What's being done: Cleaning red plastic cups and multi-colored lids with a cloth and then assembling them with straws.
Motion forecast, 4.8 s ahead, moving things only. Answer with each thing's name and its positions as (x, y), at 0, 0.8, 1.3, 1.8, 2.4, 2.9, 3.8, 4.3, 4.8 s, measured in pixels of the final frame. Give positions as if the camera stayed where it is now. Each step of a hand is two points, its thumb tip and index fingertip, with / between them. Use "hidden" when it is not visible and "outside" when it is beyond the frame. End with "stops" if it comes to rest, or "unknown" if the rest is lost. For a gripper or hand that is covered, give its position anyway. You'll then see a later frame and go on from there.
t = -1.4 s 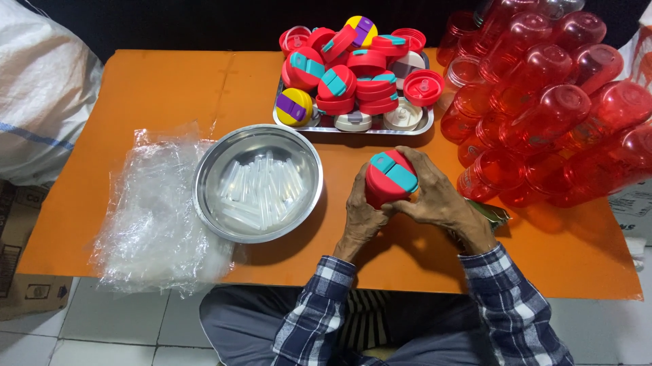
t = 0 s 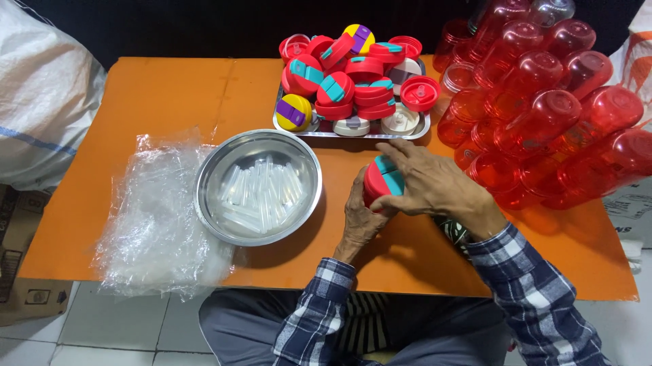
left hand: (402, 203)/(368, 167) (407, 204)/(371, 167) (399, 204)/(367, 167) (398, 203)/(365, 165) (405, 205)/(363, 166) (398, 203)/(365, 166) (401, 205)/(363, 167) (399, 204)/(364, 168) (389, 208)/(368, 168)
right hand: (372, 211)/(376, 146) (398, 206)/(371, 161) (363, 203)/(379, 144) (369, 205)/(390, 159) (385, 217)/(378, 160) (367, 198)/(401, 152) (374, 203)/(400, 135) (373, 201)/(403, 140) (376, 211)/(421, 163)

